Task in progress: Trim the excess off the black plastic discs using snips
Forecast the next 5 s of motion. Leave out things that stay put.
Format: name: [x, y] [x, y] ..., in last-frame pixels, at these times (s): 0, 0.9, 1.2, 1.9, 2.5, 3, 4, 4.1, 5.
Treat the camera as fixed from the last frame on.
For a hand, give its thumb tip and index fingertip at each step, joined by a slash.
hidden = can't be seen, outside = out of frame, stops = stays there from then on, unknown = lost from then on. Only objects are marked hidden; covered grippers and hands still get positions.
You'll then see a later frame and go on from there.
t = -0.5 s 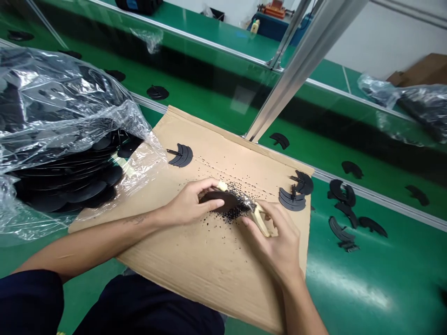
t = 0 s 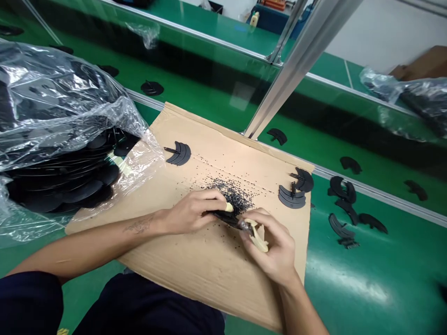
yellow-handled snips: [254, 234] [248, 225] [253, 225] [265, 202] [261, 207] [262, 206] [266, 203] stops
black plastic disc: [226, 218] [226, 221] [226, 227] [239, 154] [246, 117] [228, 96] stops
curved black plastic piece: [277, 135] [277, 135] [277, 135] [277, 135] [277, 135] [309, 136] [300, 251] [294, 246] [261, 253]
right hand: [244, 228]/[241, 217] [250, 218]/[241, 209] [250, 218]/[243, 211] [265, 202]/[264, 194] [263, 210]/[262, 202] [258, 206]/[261, 201] [261, 205]/[257, 191] [266, 199]/[261, 188] [245, 216]/[238, 210]

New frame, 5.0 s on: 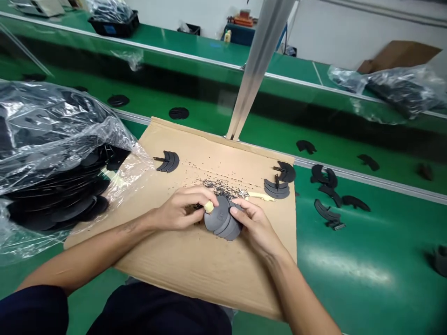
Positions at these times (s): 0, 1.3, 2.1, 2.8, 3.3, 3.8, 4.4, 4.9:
curved black plastic piece: [229, 224] [226, 204] [227, 211] [226, 210] [223, 215] [223, 215] hidden hidden
black plastic disc: [217, 214] [219, 202] [216, 203] [220, 209] [220, 213] [219, 213] [212, 212] [214, 211]
left hand: [206, 205]/[211, 213] [211, 192]/[210, 207] [216, 194]/[215, 210] [217, 206]/[216, 187] [217, 210]/[219, 198] [218, 210]/[219, 201] [218, 217]/[219, 201] [216, 214]/[222, 203]
right hand: [229, 206]/[223, 203] [235, 211]/[225, 204] [225, 215]/[214, 210] [226, 206]/[226, 201] [222, 208]/[223, 204] [222, 207]/[223, 207] [221, 212]/[219, 212] [220, 213]/[216, 214]

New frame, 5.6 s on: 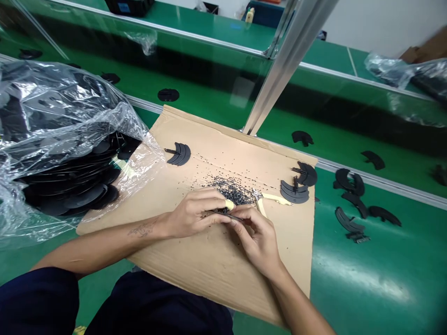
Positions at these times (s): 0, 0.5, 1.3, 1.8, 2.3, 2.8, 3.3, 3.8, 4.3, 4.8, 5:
yellow-handled snips: [265, 199] [265, 199] [262, 199] [249, 215] [248, 221] [249, 221] [250, 221] [251, 222] [253, 220] [250, 221] [250, 224]
black plastic disc: [225, 214] [225, 214] [215, 195] [218, 204] [216, 206] [218, 209] [219, 212] stops
left hand: [232, 221]/[234, 209] [229, 216]/[234, 207] [223, 196]/[227, 187] [227, 211]/[227, 199] [225, 213]/[229, 202] [224, 215]/[230, 205] stops
right hand: [232, 219]/[231, 222] [235, 216]/[233, 212] [256, 205]/[267, 191] [248, 214]/[242, 205] [242, 219]/[237, 210] [244, 221]/[238, 209] stops

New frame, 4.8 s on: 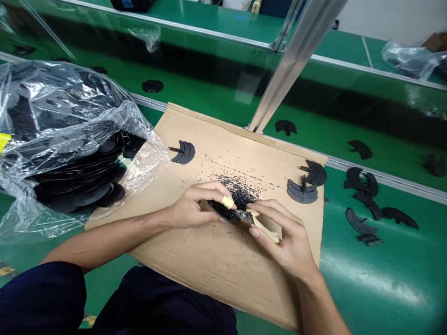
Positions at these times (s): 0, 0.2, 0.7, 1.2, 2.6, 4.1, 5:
yellow-handled snips: [256, 223] [257, 226] [256, 224] [256, 220] [247, 228] [256, 224] [256, 211]
left hand: [230, 220]/[236, 207] [230, 219]/[236, 208] [231, 220]/[236, 207] [232, 217]/[235, 206] [226, 208]/[238, 206] [227, 225]/[229, 208] [229, 210]/[233, 192]
right hand: [250, 223]/[246, 207] [249, 225]/[245, 208] [249, 223]/[248, 204] [248, 221]/[249, 202] [244, 223]/[239, 213] [253, 216]/[249, 205] [255, 208]/[251, 193]

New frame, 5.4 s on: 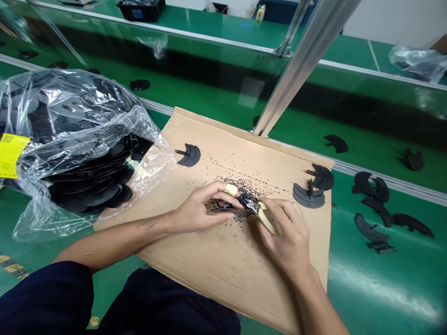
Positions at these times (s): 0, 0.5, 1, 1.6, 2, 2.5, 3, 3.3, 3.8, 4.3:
yellow-handled snips: [262, 214] [270, 210] [261, 228] [259, 226] [266, 222] [246, 237] [246, 239] [245, 242] stops
black plastic disc: [230, 209] [225, 205] [231, 215] [226, 214] [226, 218] [216, 177] [219, 98] [221, 111] [219, 112] [199, 103]
left hand: [235, 215]/[238, 197] [236, 213]/[240, 202] [239, 223]/[245, 212] [238, 224]/[243, 214] [241, 226]/[244, 216] [220, 172]/[220, 164] [219, 106]/[224, 99] [214, 104]/[214, 101] [223, 109]/[221, 104] [252, 124]/[251, 117]
right hand: [259, 212]/[257, 196] [264, 208]/[266, 194] [257, 222]/[252, 207] [256, 220]/[252, 207] [264, 215]/[259, 207] [242, 238]/[242, 230] [235, 240]/[248, 235] [235, 235]/[248, 235] [234, 235]/[246, 235] [238, 233]/[249, 234]

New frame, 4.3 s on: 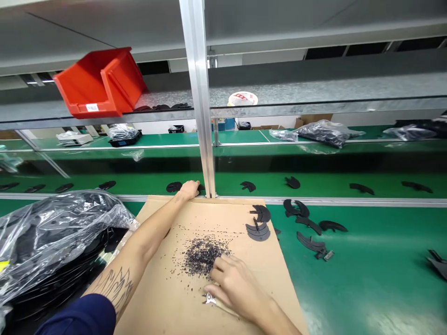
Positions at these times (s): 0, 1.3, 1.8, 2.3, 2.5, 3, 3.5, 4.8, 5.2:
curved black plastic piece: [200, 189] [203, 246] [207, 244] [210, 247] [208, 251] [200, 257] [202, 258] [192, 265] [193, 270]
black plastic disc: hidden hidden [65, 289] [132, 261] [162, 249] [197, 252] [200, 258] [191, 268] [193, 273]
left hand: [202, 188]/[200, 184] [80, 275]/[93, 264] [52, 302]/[64, 282] unknown
right hand: [206, 287]/[217, 284] [209, 252]/[206, 245] [211, 246]/[212, 244] [212, 244]/[213, 244] [210, 247]/[211, 243] [203, 259]/[206, 258] [203, 256]/[207, 261] [200, 273]/[197, 274] [200, 277]/[198, 283]

